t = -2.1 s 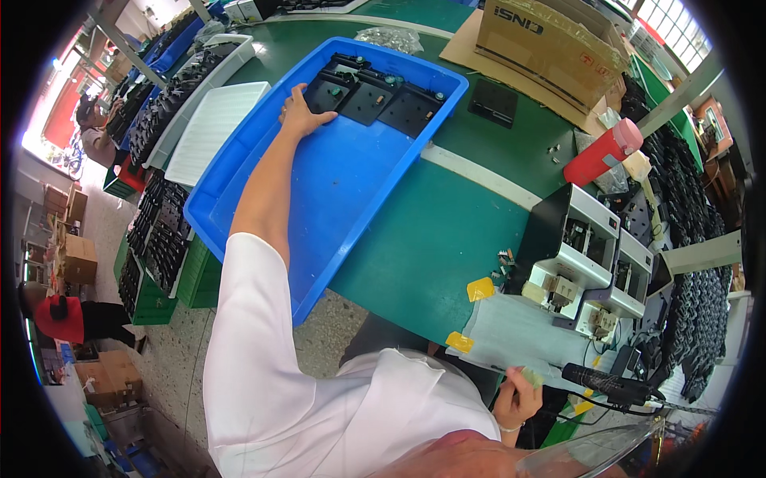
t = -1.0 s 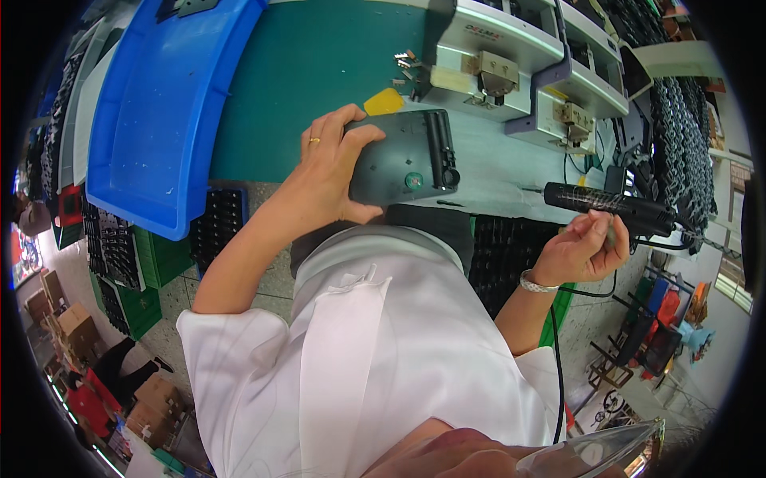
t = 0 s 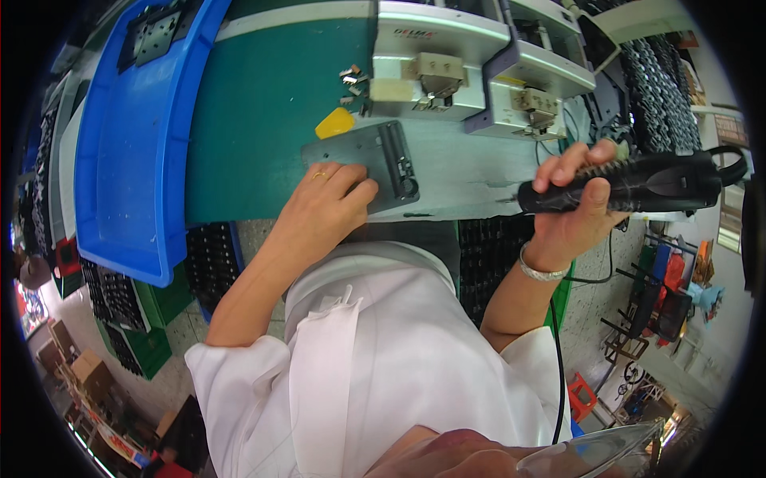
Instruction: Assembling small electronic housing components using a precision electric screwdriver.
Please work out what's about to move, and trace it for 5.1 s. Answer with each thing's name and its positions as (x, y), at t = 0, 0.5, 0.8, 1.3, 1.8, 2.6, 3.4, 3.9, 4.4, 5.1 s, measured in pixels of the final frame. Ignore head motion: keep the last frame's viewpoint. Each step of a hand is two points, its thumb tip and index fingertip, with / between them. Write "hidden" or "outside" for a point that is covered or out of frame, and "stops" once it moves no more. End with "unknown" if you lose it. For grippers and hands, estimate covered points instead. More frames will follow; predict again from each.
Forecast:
black electric screwdriver: (622, 185) (615, 117) (588, 88) (573, 49) (555, 144) (500, 147) (469, 183) (575, 118) (553, 66) (499, 190)
left hand: (359, 203)/(370, 189) (406, 208)/(412, 201) (404, 203)/(412, 195) (403, 203)/(407, 177) (400, 196)/(408, 183) (393, 211)/(405, 192) (386, 212)/(402, 193) (394, 207)/(412, 190) stops
right hand: (597, 185)/(615, 146) (583, 77)/(618, 53) (530, 53)/(575, 23) (473, 42)/outside (534, 136)/(560, 77) (466, 138)/(504, 92) (410, 161)/(447, 137) (539, 74)/(601, 54) (483, 46)/(535, 3) (477, 176)/(518, 116)

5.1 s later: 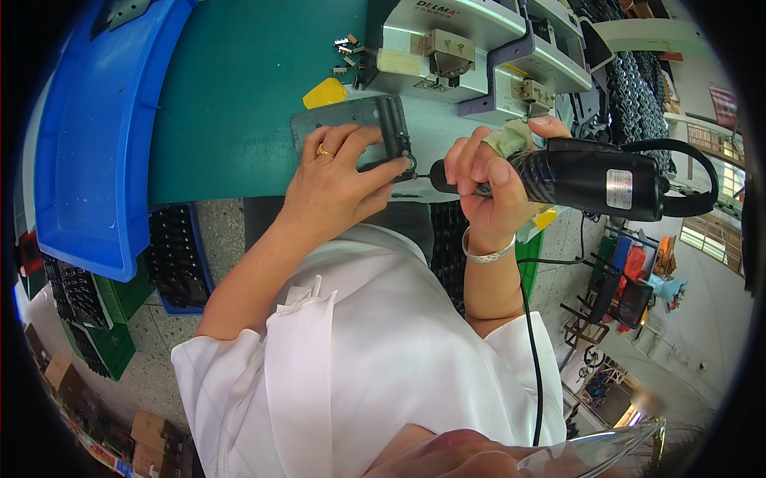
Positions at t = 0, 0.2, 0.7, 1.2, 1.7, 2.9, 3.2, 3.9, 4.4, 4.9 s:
black electric screwdriver: (551, 178) (544, 178) (531, 198) (533, 204) (611, 187) (633, 164) (636, 142) (569, 197) (540, 190) (529, 189)
left hand: (381, 189)/(402, 168) (381, 189)/(402, 168) (381, 190)/(401, 168) (330, 113)/(334, 81) (336, 75)/(335, 68) (340, 165)/(340, 157) (364, 178)/(365, 172) (354, 179)/(353, 176) (362, 180)/(363, 173) (359, 184)/(361, 172)
right hand: (496, 161)/(537, 107) (485, 157)/(529, 109) (453, 168)/(506, 149) (477, 182)/(531, 152) (609, 164)/(600, 150) (609, 121)/(641, 119) (608, 108)/(636, 97) (531, 167)/(573, 134) (491, 167)/(531, 123) (475, 162)/(517, 129)

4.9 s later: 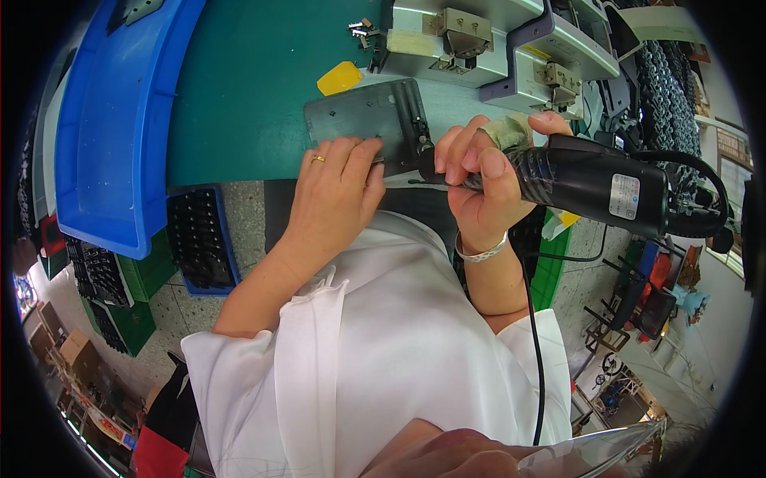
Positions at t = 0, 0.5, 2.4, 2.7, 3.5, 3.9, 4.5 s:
black plastic housing plate: (366, 128) (368, 133) (368, 132) (378, 131) (383, 129) stops
black electric screwdriver: (548, 177) (549, 180) (470, 178) (611, 221) (661, 168) (667, 109) (585, 171)
small copper metal clip: (378, 160) (390, 169) hidden (388, 163) (391, 162) stops
left hand: (375, 169)/(376, 156) (373, 180)/(374, 170) (378, 193)/(388, 166) (376, 189)/(385, 168) (378, 187)/(390, 164) (380, 186)/(388, 163) (386, 183)/(389, 162)
right hand: (488, 144)/(536, 110) (489, 153)/(541, 108) (393, 153)/(431, 125) (565, 169)/(620, 155) (638, 119)/(674, 124) (631, 75)/(654, 67) (551, 140)/(591, 95)

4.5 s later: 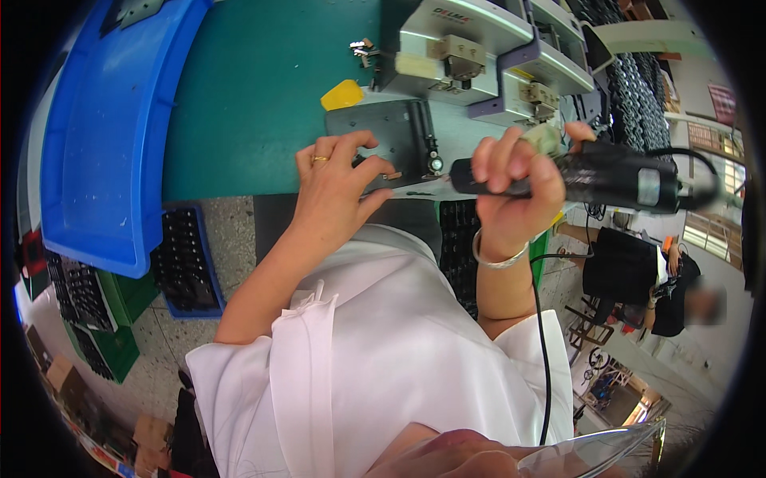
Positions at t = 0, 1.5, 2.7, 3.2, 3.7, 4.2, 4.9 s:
black plastic housing plate: (383, 145) (380, 146) (380, 146) (380, 144) (379, 142) (375, 156) (278, 8)
black electric screwdriver: (570, 178) (524, 188) (505, 192) (491, 190) (486, 197) (560, 205) (575, 188)
small copper metal clip: (393, 176) (395, 177) (396, 176) (394, 176) (390, 181) (385, 186) (303, 5)
left hand: (383, 197)/(386, 177) (390, 191)/(385, 182) (383, 198)/(383, 176) (383, 196)/(381, 177) (379, 199)/(381, 165) (366, 209)/(360, 143) (312, 35)/(240, 15)
right hand: (542, 154)/(574, 115) (491, 169)/(531, 136) (443, 183)/(501, 116) (419, 173)/(482, 118) (401, 172)/(450, 151) (528, 176)/(546, 159) (554, 165)/(576, 146)

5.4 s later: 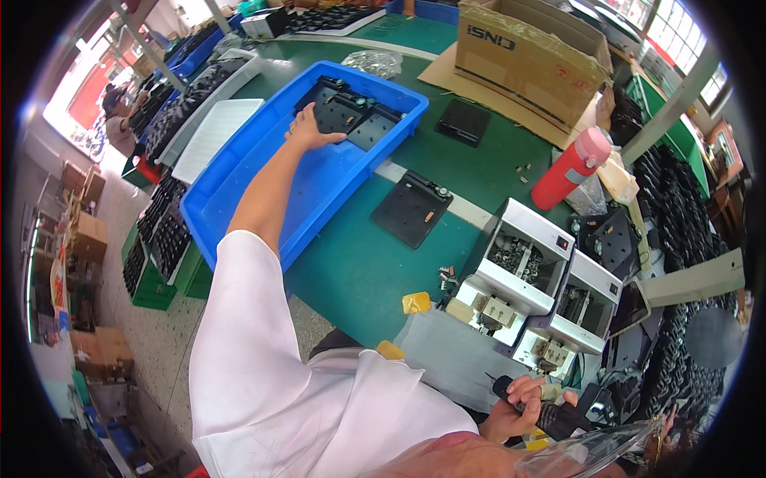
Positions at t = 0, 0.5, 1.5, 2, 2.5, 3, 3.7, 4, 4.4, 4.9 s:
black plastic housing plate: (335, 111) (331, 103) (392, 340) (412, 343) stops
black electric screwdriver: (546, 410) (521, 424) (565, 409) (555, 372) (560, 356) (562, 346) (539, 400) (541, 387) stops
left hand: (343, 139)/(310, 103) (328, 123)/(307, 93) (351, 365)/(370, 321) (369, 366)/(402, 325) (279, 438)/(319, 458) (300, 467)/(320, 473) (297, 471)/outside (268, 465)/(296, 464) (266, 469)/(287, 461) (423, 361)/(425, 346)
right hand: (537, 399)/(526, 401) (491, 393)/(529, 390) (562, 386)/(612, 370) (524, 332)/(576, 321) (532, 319)/(578, 301) (526, 309)/(573, 291) (535, 366)/(547, 357) (524, 345)/(578, 340) (522, 336)/(579, 330) (517, 345)/(567, 333)

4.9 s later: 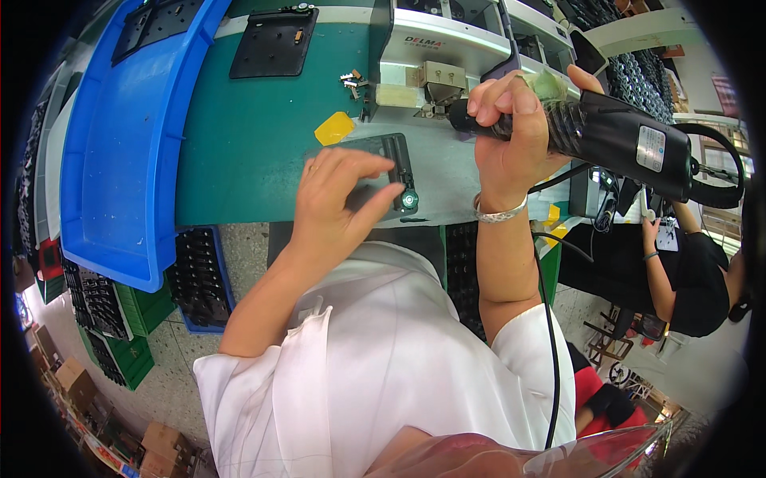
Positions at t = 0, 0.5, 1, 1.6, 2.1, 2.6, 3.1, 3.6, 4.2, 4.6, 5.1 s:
black electric screwdriver: (577, 131) (586, 176) (574, 184) (569, 192) (565, 201) (578, 217) (563, 226) (561, 241) (577, 216) stops
left hand: (394, 192)/(386, 168) (431, 166)/(426, 138) (419, 177)/(421, 162) (413, 191)/(416, 177) (406, 187)/(410, 174) (386, 168)/(394, 163) (392, 173)/(406, 174) (395, 179)/(412, 177) (405, 217)/(403, 194) (411, 205)/(409, 191) (411, 209)/(409, 194)
right hand: (518, 90)/(568, 63) (561, 143)/(604, 112) (545, 158)/(595, 121) (547, 171)/(587, 131) (548, 183)/(593, 140) (580, 208)/(618, 160) (549, 227)/(587, 168) (532, 248)/(529, 203) (565, 204)/(607, 164) stops

